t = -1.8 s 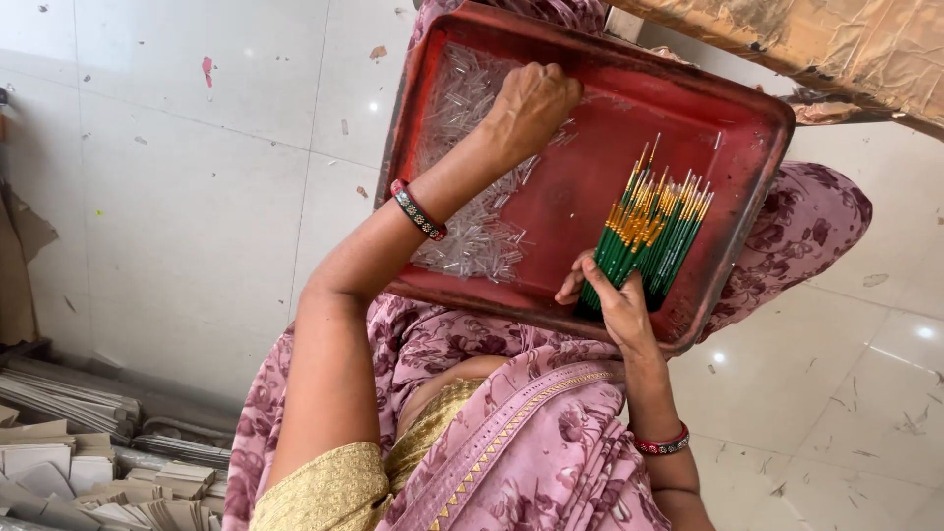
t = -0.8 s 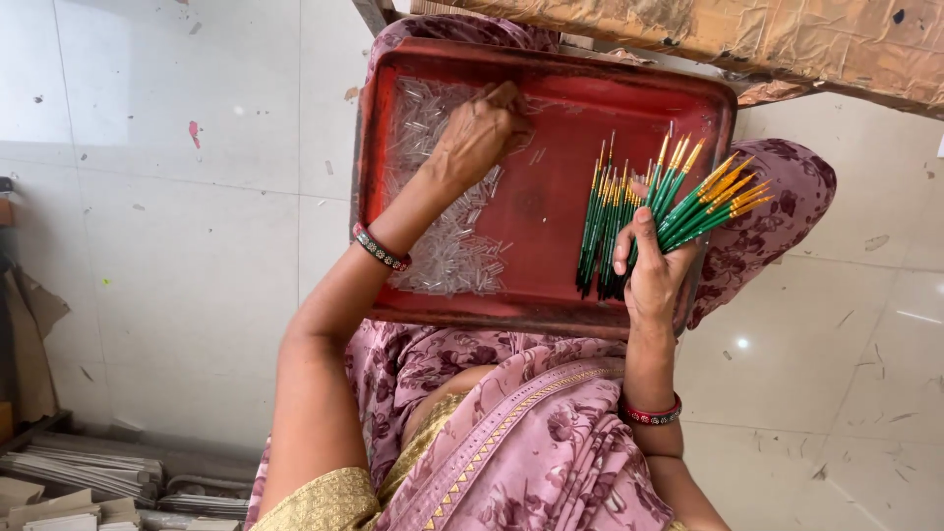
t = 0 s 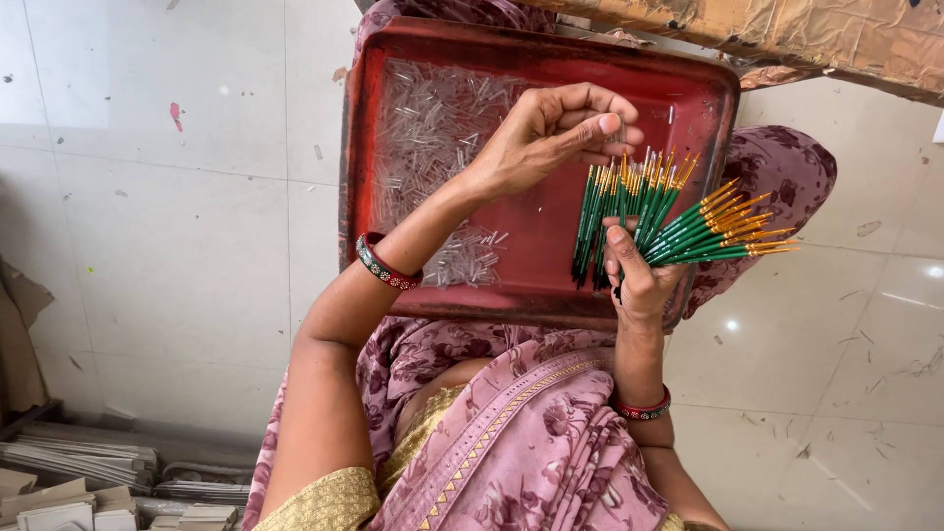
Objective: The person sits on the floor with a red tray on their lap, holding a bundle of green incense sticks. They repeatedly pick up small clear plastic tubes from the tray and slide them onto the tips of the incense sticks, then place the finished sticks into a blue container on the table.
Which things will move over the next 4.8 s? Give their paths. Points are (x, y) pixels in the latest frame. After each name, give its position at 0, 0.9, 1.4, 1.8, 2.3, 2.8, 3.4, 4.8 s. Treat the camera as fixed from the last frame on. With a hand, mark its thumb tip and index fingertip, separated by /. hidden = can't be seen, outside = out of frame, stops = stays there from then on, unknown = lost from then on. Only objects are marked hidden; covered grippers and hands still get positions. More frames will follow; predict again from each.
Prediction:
bundle of green paintbrushes: (687, 230) (687, 223) (687, 225) (693, 209) (691, 223) (653, 216) (653, 189) (673, 194)
left hand: (609, 120)/(631, 117) (610, 138)/(627, 132) (624, 145)/(639, 139) (604, 161)/(596, 146) (622, 137)/(645, 130) (621, 145)/(623, 115) (584, 204)/(580, 170) (396, 16)/outside
right hand: (617, 229)/(622, 226) (628, 218)/(622, 208) (621, 218)/(621, 213) (642, 198)/(647, 183) (624, 223)/(618, 223) (619, 213)/(616, 206) (635, 194)/(639, 178) (654, 207)/(639, 209)

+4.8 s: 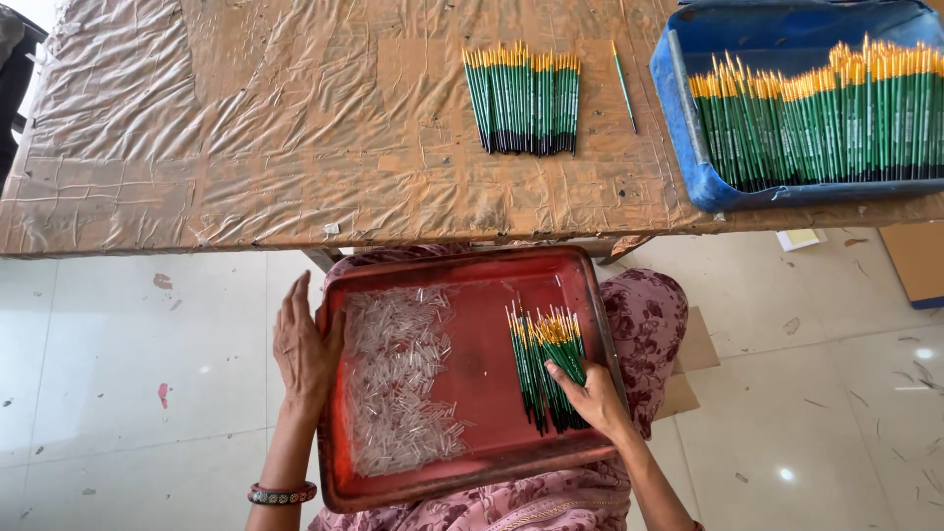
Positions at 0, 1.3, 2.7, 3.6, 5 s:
bundle of green paintbrushes: (563, 355) (535, 370) (543, 360) (558, 384) (544, 380)
left hand: (344, 303)/(316, 276) (383, 405)/(388, 410) (384, 346)/(391, 345) (477, 330)/(492, 324) (487, 335)/(492, 329)
right hand: (552, 368)/(550, 374) (521, 378)/(520, 370) (524, 367)/(512, 363) (515, 397)/(519, 393) (510, 383)/(509, 382)

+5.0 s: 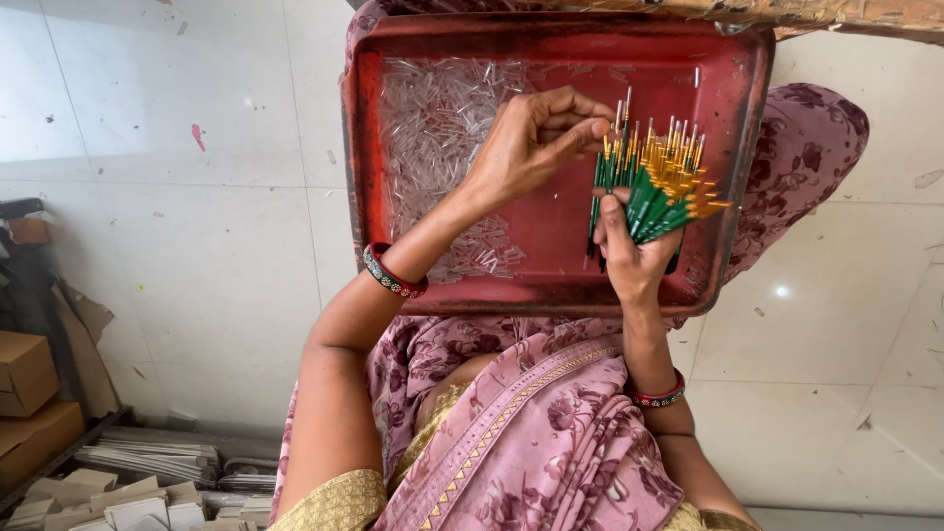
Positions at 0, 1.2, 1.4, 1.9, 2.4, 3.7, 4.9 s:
bundle of green paintbrushes: (658, 207) (625, 195) (657, 183) (667, 198) (631, 177) (621, 194) (566, 233)
single green paintbrush: hidden (595, 168) (566, 207) hidden hidden hidden hidden
left hand: (596, 126)/(605, 115) (588, 121)/(600, 107) (567, 146)/(566, 117) (592, 111)/(615, 102) (586, 126)/(590, 109) (592, 112)/(577, 114) (483, 92)/(495, 71)
right hand: (609, 201)/(606, 197) (591, 199)/(597, 191) (623, 184)/(629, 163) (611, 207)/(607, 205) (605, 182)/(615, 177) (596, 190)/(607, 182) (553, 246)/(540, 258)

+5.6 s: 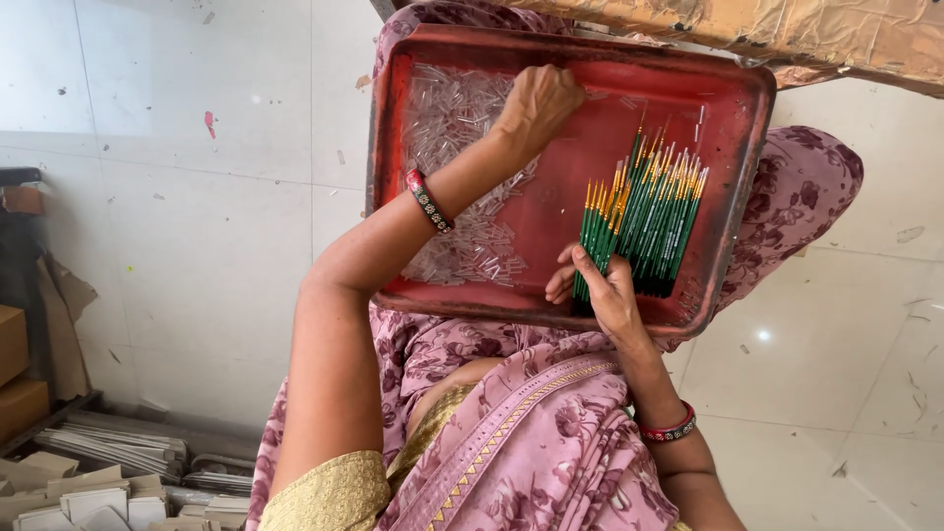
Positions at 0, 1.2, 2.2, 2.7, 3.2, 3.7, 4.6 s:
bundle of green paintbrushes: (599, 236) (681, 222) (682, 223) (668, 206) (674, 222) (652, 219) (663, 186)
single green paintbrush: hidden hidden (626, 205) (589, 210) hidden hidden hidden
left hand: (546, 96)/(553, 95) (604, 117)/(628, 110) (615, 136)/(636, 131) (605, 149)/(608, 123) (612, 135)/(630, 129) (618, 151)/(604, 155) (522, 151)/(527, 149)
right hand: (581, 249)/(563, 261) (622, 227)/(630, 221) (624, 226)/(625, 224) (634, 204)/(633, 199) (620, 229)/(619, 220) (613, 218)/(608, 207) (637, 197)/(628, 181)

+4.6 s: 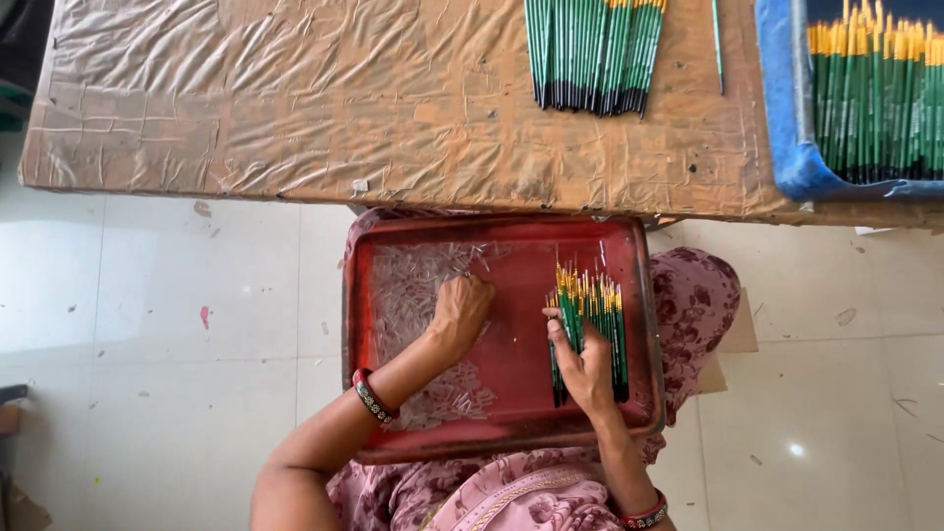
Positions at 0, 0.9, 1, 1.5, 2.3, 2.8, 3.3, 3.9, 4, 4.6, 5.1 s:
bundle of green paintbrushes: (569, 313) (585, 318) (573, 328) (587, 321) (589, 328) (592, 330) (586, 332) (589, 330) stops
left hand: (471, 305)/(474, 302) (469, 290)/(481, 290) (478, 293)/(489, 293) (461, 291)/(472, 290) (530, 324)/(538, 320) (528, 326)/(535, 319) (527, 324)/(537, 316) (531, 340)/(539, 332) (532, 347)/(538, 343) (514, 339)/(522, 335) (524, 337)/(536, 330)
right hand: (552, 323)/(545, 313) (572, 330)/(554, 332) (563, 339)/(545, 340) (576, 331)/(557, 318) (576, 334)/(563, 324) (580, 334)/(564, 330) (568, 340)/(553, 338) (568, 337)/(554, 338) stops

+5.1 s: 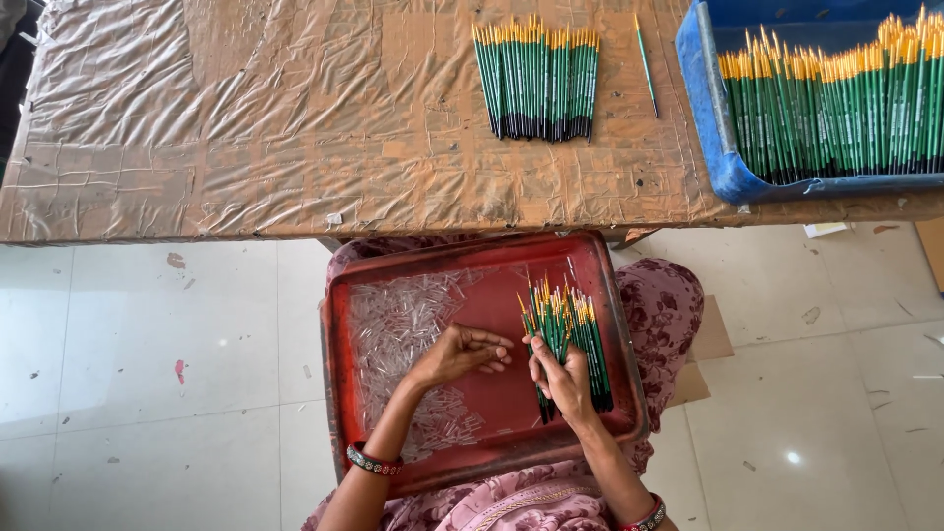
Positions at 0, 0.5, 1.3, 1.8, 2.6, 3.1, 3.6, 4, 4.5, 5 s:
bundle of green paintbrushes: (553, 333) (546, 332) (548, 341) (561, 331) (556, 362) (552, 337) (559, 349) (540, 343) (551, 342) (556, 352)
left hand: (497, 351)/(509, 343) (506, 358)/(519, 351) (511, 364)/(516, 360) (501, 349)/(504, 340) (488, 301)/(504, 297) (497, 329)/(494, 322) (491, 303)/(507, 297) (500, 313)/(506, 304) (499, 318)/(505, 307) (495, 308)/(511, 304)
right hand: (537, 341)/(524, 345) (532, 342)/(520, 346) (532, 352)/(522, 356) (536, 339)/(530, 341) (525, 365)/(527, 364) (537, 338)/(530, 338) (526, 358)/(528, 359) (518, 348)/(524, 347) (534, 347)/(520, 344) (525, 358)/(529, 355)

